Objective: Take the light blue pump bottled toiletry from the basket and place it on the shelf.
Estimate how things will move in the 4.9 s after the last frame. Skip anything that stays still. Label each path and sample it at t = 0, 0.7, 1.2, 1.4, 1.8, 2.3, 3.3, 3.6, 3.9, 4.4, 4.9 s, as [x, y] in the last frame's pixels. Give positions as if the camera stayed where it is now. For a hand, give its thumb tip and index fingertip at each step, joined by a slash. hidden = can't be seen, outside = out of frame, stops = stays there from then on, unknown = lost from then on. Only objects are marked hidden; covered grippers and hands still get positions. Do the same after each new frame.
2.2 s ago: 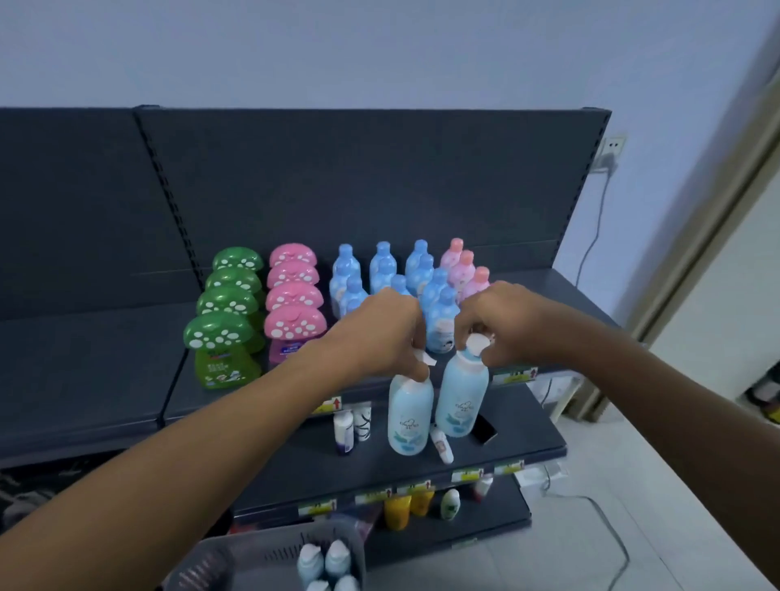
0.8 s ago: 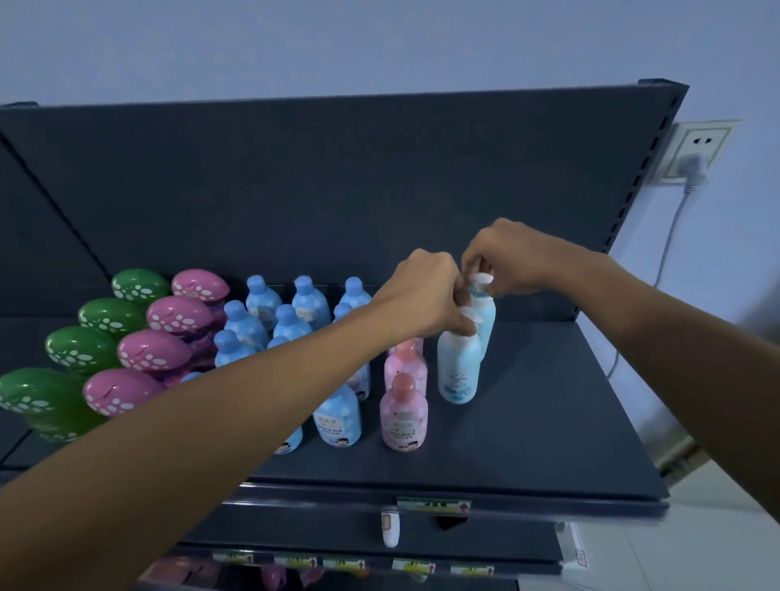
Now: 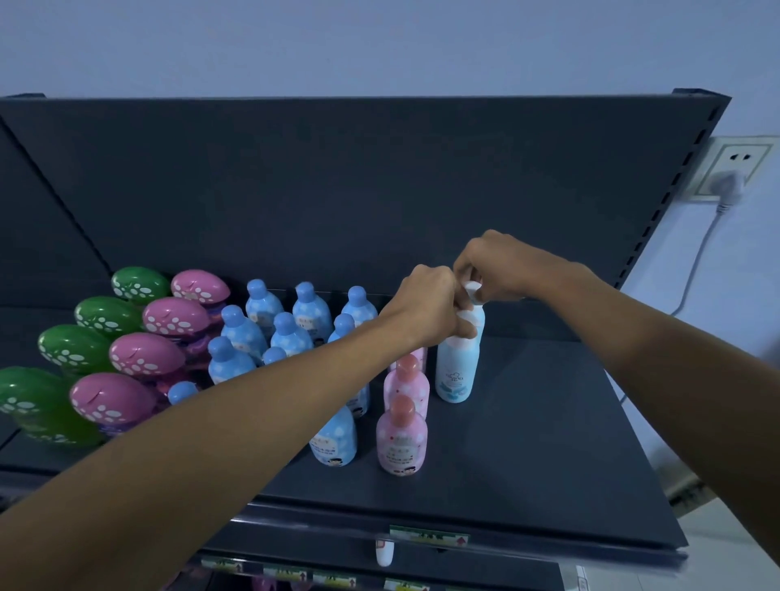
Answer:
light blue pump bottle: [474, 317] [471, 300] [463, 307] stops
left hand: [470, 329]/[464, 308] [479, 327]/[470, 305] [477, 328]/[450, 319] [425, 304]/[416, 282] [231, 337]/[236, 320] [44, 528]/[62, 510] outside outside outside outside outside
right hand: [479, 299]/[460, 298] [476, 301]/[459, 294] [484, 291]/[452, 280] [469, 286]/[439, 266] [322, 338]/[308, 316] [86, 559]/[108, 522] outside outside outside outside outside

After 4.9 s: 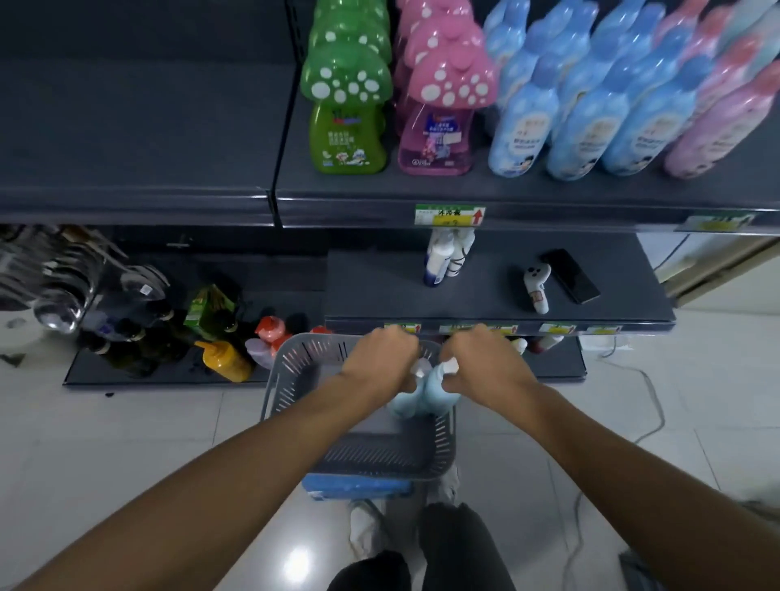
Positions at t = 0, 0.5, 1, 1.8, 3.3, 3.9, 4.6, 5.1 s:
light blue pump bottle: [408, 392] [449, 330] [556, 280] outside outside outside outside outside
light blue pump bottle: [441, 388] [520, 334] [658, 296] outside outside outside outside outside
left hand: [405, 374]/[404, 355] [468, 300]/[472, 261] [584, 239]/[567, 205] outside outside outside outside [502, 127]/[493, 113]
right hand: [452, 373]/[446, 363] [528, 305]/[523, 279] [670, 233]/[656, 209] outside outside outside outside [553, 134]/[548, 123]

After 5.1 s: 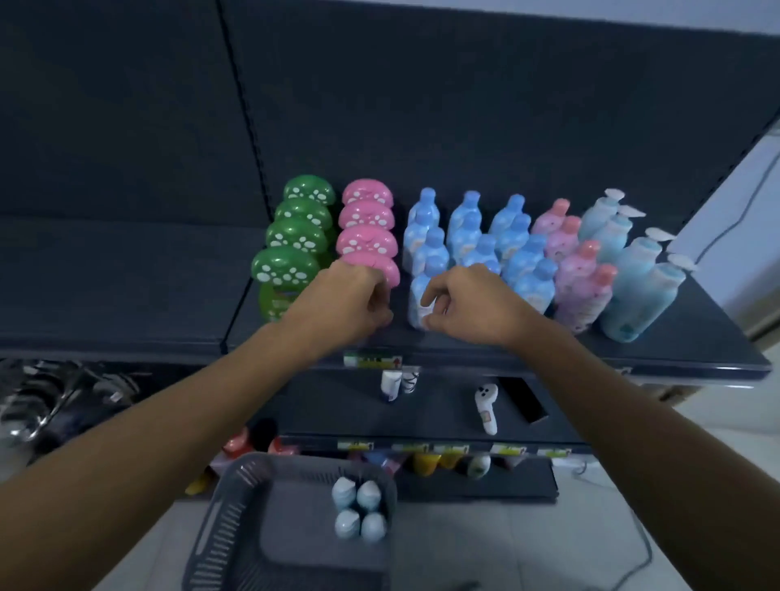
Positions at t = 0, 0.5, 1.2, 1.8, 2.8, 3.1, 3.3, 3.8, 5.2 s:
light blue pump bottle: [347, 524] [347, 524] [340, 513] [336, 515] [342, 504] [352, 471] [371, 455] [439, 428] [770, 317]
light blue pump bottle: [373, 526] [373, 526] [363, 514] [359, 513] [372, 511] [405, 482] [428, 462] [512, 443] [770, 273]
left hand: [387, 316]/[382, 305] [334, 460]/[335, 454] [341, 522]/[346, 513] [331, 521]/[333, 510] [341, 488]/[337, 472] [366, 452]/[359, 428] [387, 432]/[385, 402] [469, 385]/[444, 360] outside/[772, 263]
right hand: [428, 321]/[427, 310] [366, 463]/[370, 459] [371, 515]/[368, 514] [370, 513]/[367, 510] [387, 494]/[394, 483] [416, 466]/[423, 441] [437, 442]/[442, 420] [534, 391]/[550, 381] [776, 234]/outside

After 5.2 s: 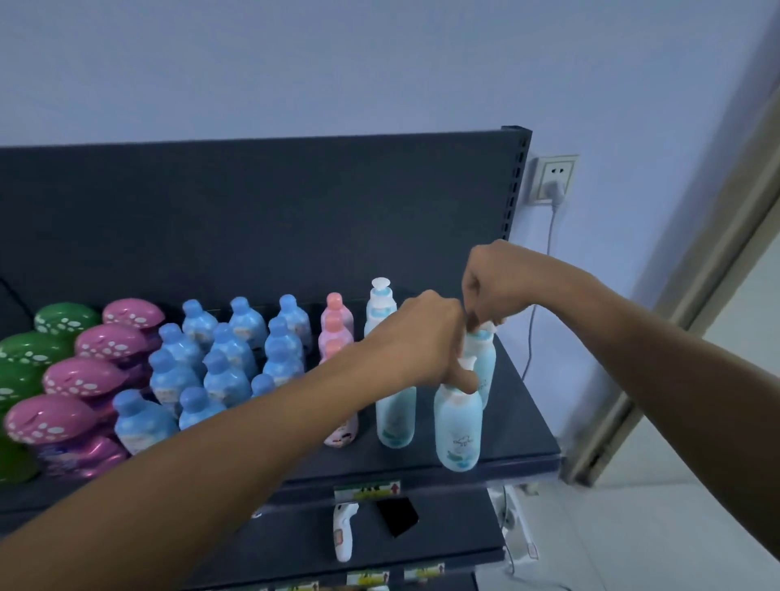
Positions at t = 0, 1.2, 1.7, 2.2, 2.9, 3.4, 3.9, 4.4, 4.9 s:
light blue pump bottle: [458, 422] [422, 330] [426, 334] [426, 330] [426, 309] stops
light blue pump bottle: [480, 362] [434, 301] [429, 294] [424, 288] stops
left hand: [469, 379]/[448, 360] [430, 297]/[417, 293] [436, 299]/[427, 292] [429, 292]/[409, 284] [167, 346]/[173, 337] [7, 502]/[29, 493] outside outside outside
right hand: [469, 322]/[480, 322] [423, 276]/[433, 270] [428, 276]/[434, 267] [411, 265]/[429, 264] [215, 339]/[233, 328] [65, 547]/[86, 529] outside outside outside

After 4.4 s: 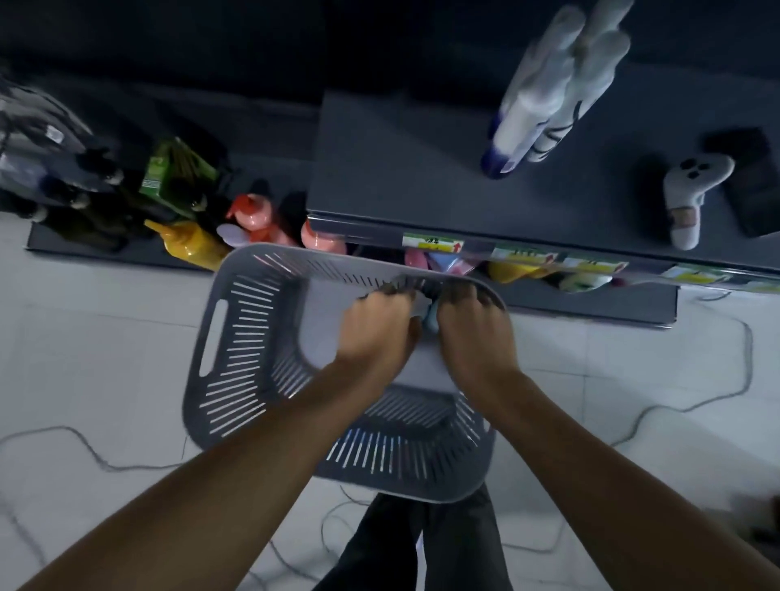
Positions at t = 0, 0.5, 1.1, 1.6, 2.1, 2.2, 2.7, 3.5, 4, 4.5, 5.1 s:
light blue pump bottle: [435, 314] [434, 315] [450, 330] outside hidden hidden hidden hidden hidden hidden hidden
left hand: [413, 309]/[410, 295] [408, 304]/[406, 303] [397, 297]/[388, 274] [618, 211]/[586, 47] unknown
right hand: [458, 320]/[452, 299] [462, 321]/[455, 308] [481, 318]/[483, 291] outside unknown

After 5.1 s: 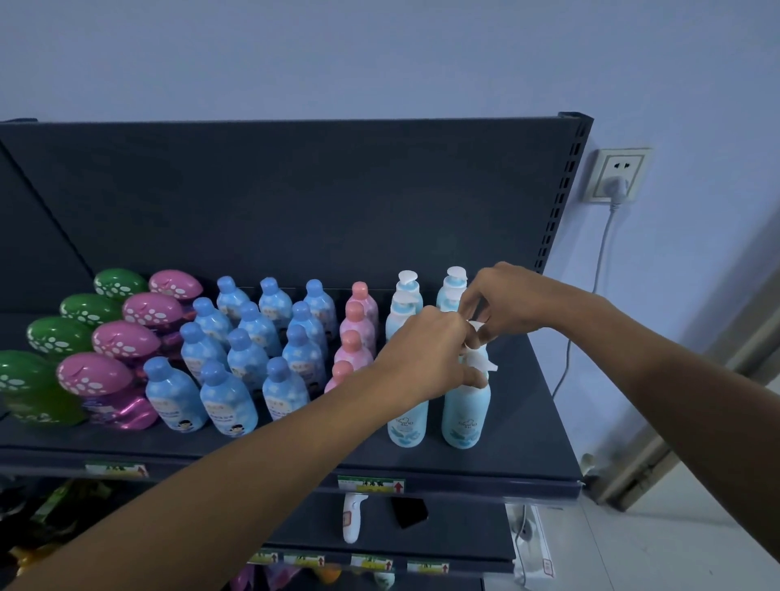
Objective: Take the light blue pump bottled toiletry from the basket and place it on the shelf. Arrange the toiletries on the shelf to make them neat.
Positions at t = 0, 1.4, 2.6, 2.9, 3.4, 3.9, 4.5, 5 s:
green mushroom-shaped bottle: [30, 388] [13, 389] [1, 381] stops
pink mushroom-shaped bottle: [105, 390] [114, 389] [131, 395] stops
pink mushroom-shaped bottle: [124, 340] [124, 340] [111, 338] stops
green mushroom-shaped bottle: [90, 310] [90, 310] [90, 310] [90, 310] [110, 312] [124, 315] [116, 309] [116, 309]
pink mushroom-shaped bottle: [152, 310] [152, 310] [152, 310] [152, 310] [145, 311] [140, 309] stops
left hand: [488, 376]/[476, 343] outside/[23, 347] [43, 333]/[68, 309] [46, 333]/[70, 314] [88, 306]/[113, 289] [89, 305]/[112, 289] [85, 313]/[105, 298] [144, 354]/[164, 331]
right hand: [474, 344]/[459, 327] [45, 390]/[74, 343] [105, 341]/[111, 316] [99, 336]/[112, 314] [137, 307]/[135, 289] [131, 307]/[131, 288] [114, 308]/[121, 291] [179, 353]/[185, 336]

